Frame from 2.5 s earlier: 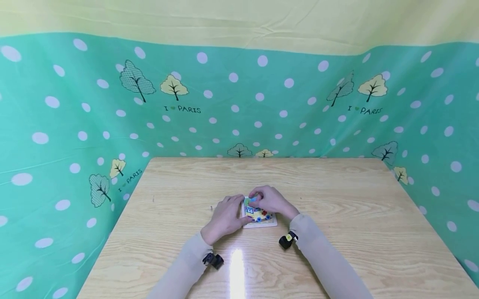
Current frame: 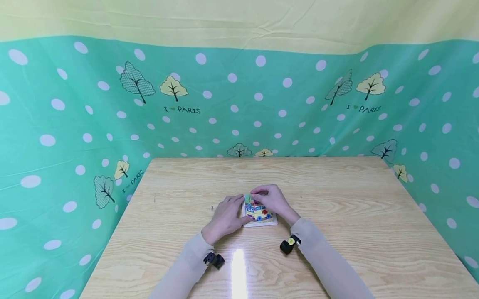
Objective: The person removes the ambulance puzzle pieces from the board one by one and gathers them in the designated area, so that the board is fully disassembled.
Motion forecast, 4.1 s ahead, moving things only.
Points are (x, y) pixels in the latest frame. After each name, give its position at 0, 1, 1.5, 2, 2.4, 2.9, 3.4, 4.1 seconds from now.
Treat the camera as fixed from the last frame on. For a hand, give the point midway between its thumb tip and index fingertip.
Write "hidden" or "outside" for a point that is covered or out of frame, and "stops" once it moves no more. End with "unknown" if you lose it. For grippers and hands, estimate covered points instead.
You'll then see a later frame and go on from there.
green corner puzzle piece: (249, 199) (257, 198) (264, 198) (280, 196) (289, 195) (302, 192) stops
left hand: (246, 208) (252, 216) stops
right hand: (248, 196) (258, 195) (265, 196) (282, 192) (291, 191) (304, 188) stops

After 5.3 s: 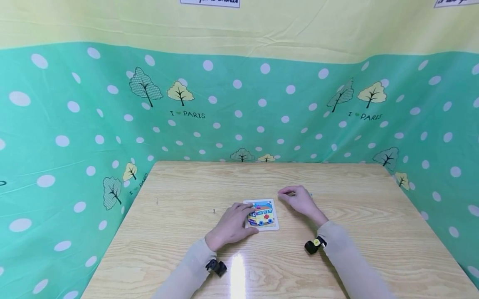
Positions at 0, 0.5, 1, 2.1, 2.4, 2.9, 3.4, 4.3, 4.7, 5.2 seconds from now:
blue and red edge puzzle piece: (260, 205) (260, 205) hidden (261, 203) (259, 204) (258, 205) (258, 205) (260, 204) (266, 202) (273, 199)
right hand: (277, 195) (264, 200) (251, 206) (249, 207) (252, 205) (254, 205) (255, 204) (259, 204) (265, 200) (274, 198)

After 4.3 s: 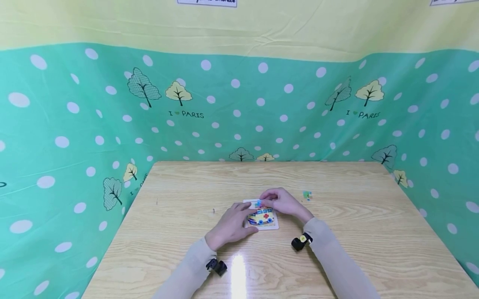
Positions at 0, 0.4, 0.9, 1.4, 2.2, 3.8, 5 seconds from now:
blue and red edge puzzle piece: (259, 203) (265, 201) (272, 198) (281, 196) (297, 195) (318, 193) (318, 194)
right hand: (258, 203) (265, 199) (273, 197) (282, 194) (299, 193) (321, 190) (320, 192)

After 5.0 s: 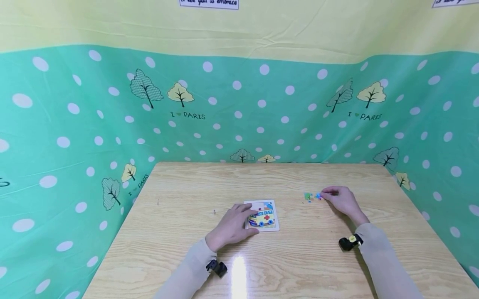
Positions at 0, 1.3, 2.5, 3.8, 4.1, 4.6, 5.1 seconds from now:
right hand: (321, 194) (319, 190) (297, 195) (274, 200) (271, 201) (265, 203) (262, 205)

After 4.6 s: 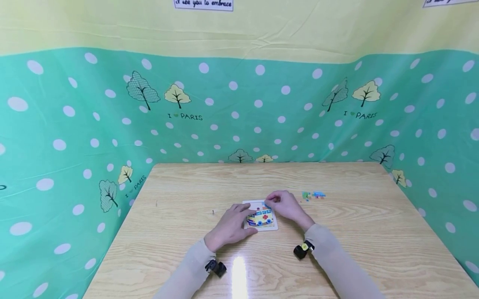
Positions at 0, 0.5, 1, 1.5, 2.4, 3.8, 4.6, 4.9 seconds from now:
blue and orange corner puzzle piece: (266, 206) (266, 205) (266, 204) (267, 204) (267, 204) (276, 200) (290, 197) (294, 196)
right hand: (263, 203) (260, 204) (260, 204) (261, 206) (263, 208) (273, 203) (286, 200) (291, 199)

